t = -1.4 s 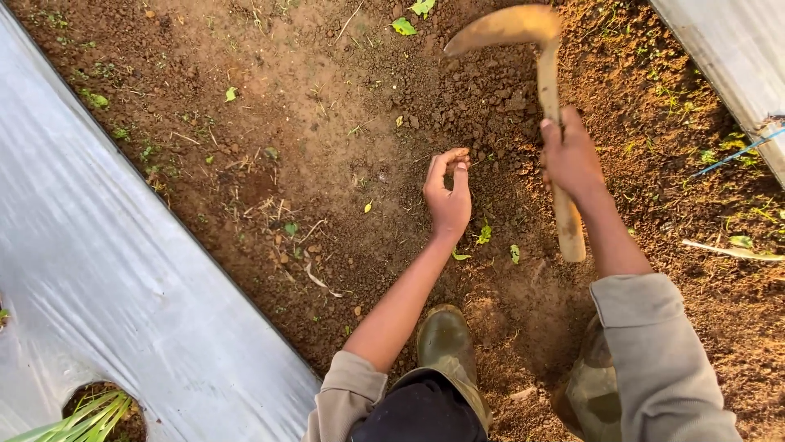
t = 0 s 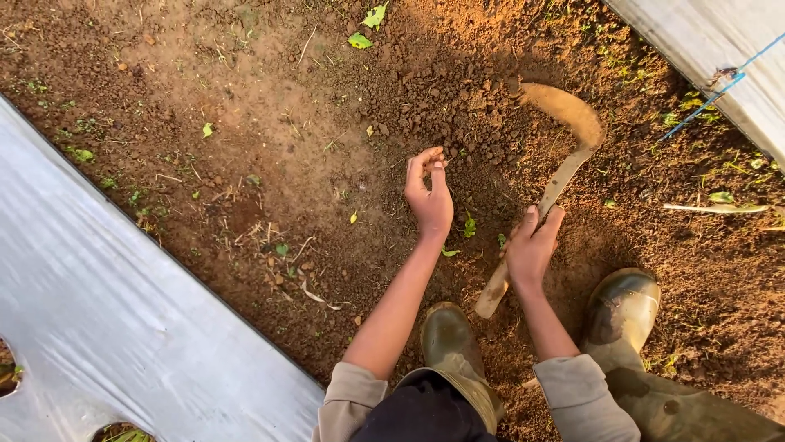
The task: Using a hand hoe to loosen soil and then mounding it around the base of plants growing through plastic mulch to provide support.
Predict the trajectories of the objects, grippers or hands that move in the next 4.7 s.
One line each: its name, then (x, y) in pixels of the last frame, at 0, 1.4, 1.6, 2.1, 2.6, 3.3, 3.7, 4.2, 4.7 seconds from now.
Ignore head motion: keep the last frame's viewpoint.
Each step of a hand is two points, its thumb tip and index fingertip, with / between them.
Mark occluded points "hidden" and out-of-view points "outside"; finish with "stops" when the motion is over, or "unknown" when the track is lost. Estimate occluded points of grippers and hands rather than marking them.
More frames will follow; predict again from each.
curved hand hoe with wooden handle: (562, 176) (537, 189) (581, 162) (546, 181) (572, 127) (549, 167) (531, 171) (531, 188) (594, 147)
left hand: (435, 164)/(440, 150) (445, 164)/(451, 150) (436, 165)/(442, 151) (444, 162)/(450, 149) (431, 162)/(436, 149) (430, 161)/(435, 149) (421, 164)/(425, 151) (434, 163)/(438, 150) (424, 159)/(423, 144)
right hand: (534, 212)/(532, 212) (518, 224)/(514, 221) (551, 200)/(550, 194) (521, 217)/(519, 221) (548, 164)/(547, 161) (518, 199)/(519, 194) (503, 204)/(503, 197) (507, 217)/(506, 213) (565, 186)/(573, 176)

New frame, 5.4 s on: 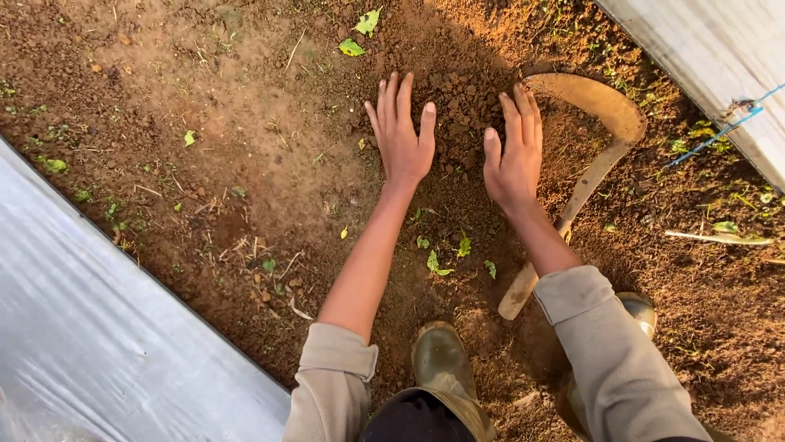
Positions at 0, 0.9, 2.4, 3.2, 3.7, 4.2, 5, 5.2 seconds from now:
handful of loose soil: (459, 108) (465, 110) hidden outside hidden hidden hidden hidden
left hand: (430, 104)/(411, 74) (443, 108)/(454, 77) unknown
right hand: (493, 127)/(505, 93) (492, 105)/(478, 77) unknown

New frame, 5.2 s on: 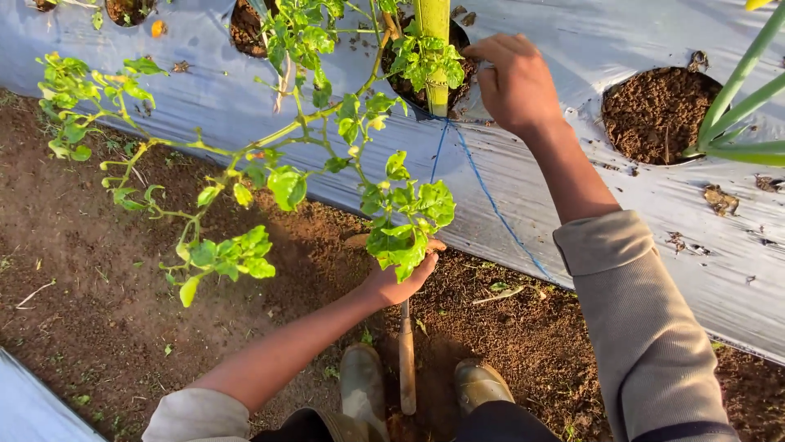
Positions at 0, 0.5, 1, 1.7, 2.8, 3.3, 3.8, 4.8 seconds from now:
curved hand hoe with wooden handle: (405, 311) (405, 311) (405, 311) (405, 311) (405, 311) (405, 311) (405, 311) (375, 299)
left hand: (434, 257)/(442, 250) (439, 266)/(447, 256) (448, 250)/(457, 239) (461, 51)/(420, 52) (470, 78)/(436, 105) (463, 124)/(430, 109) (380, 239)/(369, 230) (288, 326)/(293, 313)
right hand: (490, 68)/(466, 52) (474, 98)/(465, 88) (477, 108)/(458, 85) (468, 118)/(460, 95) (460, 100)/(448, 84) (497, 146)/(483, 120) (409, 321)/(433, 327) (381, 330)/(387, 318)

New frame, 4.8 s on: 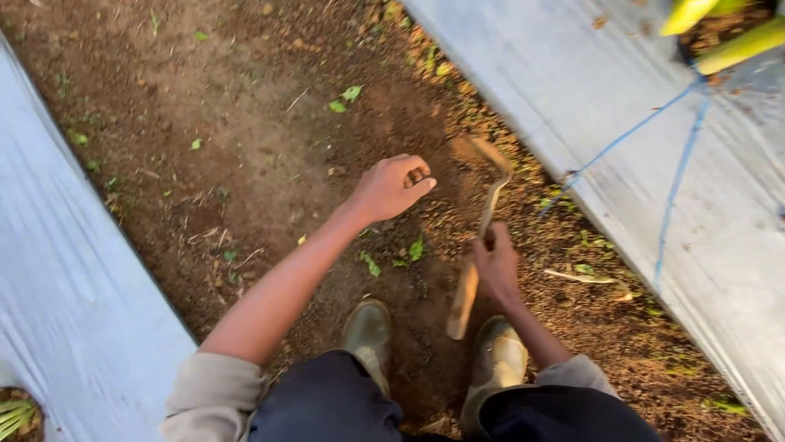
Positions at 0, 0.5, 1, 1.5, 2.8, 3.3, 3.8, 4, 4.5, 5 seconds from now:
curved hand hoe with wooden handle: (488, 212) (467, 137) (413, 109) (395, 160) (395, 164) (385, 154) (414, 126) (401, 149) (403, 147) (393, 162)
left hand: (430, 182)/(427, 174) (378, 187)/(383, 192) (351, 179)/(355, 171) (340, 163)/(334, 151) (350, 169)/(340, 154) (339, 168)/(328, 150) (343, 170)/(332, 153) (340, 169)/(329, 152) (324, 174)/(315, 160) (317, 175)/(307, 166)
right hand: (473, 244)/(481, 236) (476, 164)/(476, 166) (424, 132)/(421, 135) (396, 192)/(392, 191) (406, 195)/(403, 196) (395, 182)/(394, 180) (420, 154)/(418, 152) (404, 176)/(403, 175) (415, 173)/(412, 173) (413, 184)/(413, 189)

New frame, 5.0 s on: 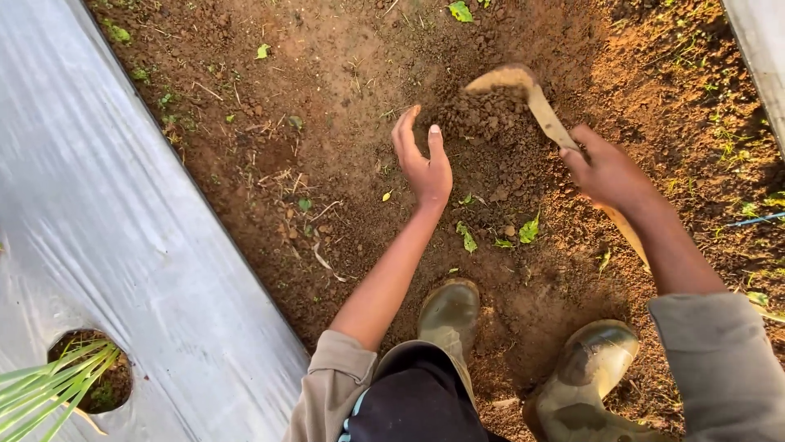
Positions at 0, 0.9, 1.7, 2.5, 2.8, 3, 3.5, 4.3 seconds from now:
curved hand hoe with wooden handle: (552, 125) (572, 107) (541, 96) (526, 107) (567, 111) (599, 86) (620, 91) (691, 28)
left hand: (433, 126)/(417, 108) (436, 132)/(423, 111) (429, 133)/(419, 111) (420, 133)/(406, 115) (426, 132)/(415, 112) (435, 132)/(425, 112) (447, 129)/(439, 106) (506, 111)/(496, 80)
right hand: (567, 158)/(563, 163) (579, 140)/(579, 142) (565, 128)/(563, 136) (549, 136)/(544, 144) (599, 143)/(598, 156) (598, 118)/(591, 126) (592, 140)/(585, 132) (518, 107)/(517, 75)

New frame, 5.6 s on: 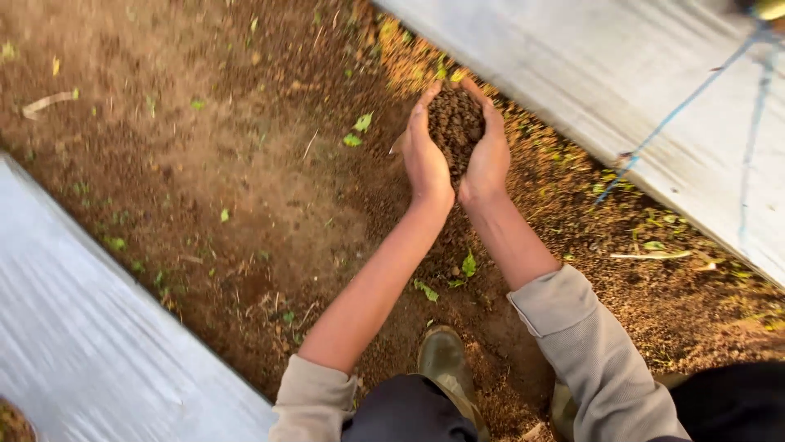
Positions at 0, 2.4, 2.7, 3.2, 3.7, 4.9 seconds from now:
handful of loose soil: (455, 125) outside stops
left hand: (428, 118)/(440, 101) outside outside outside outside outside
right hand: (490, 106)/(465, 83) outside outside (656, 47)/outside outside outside

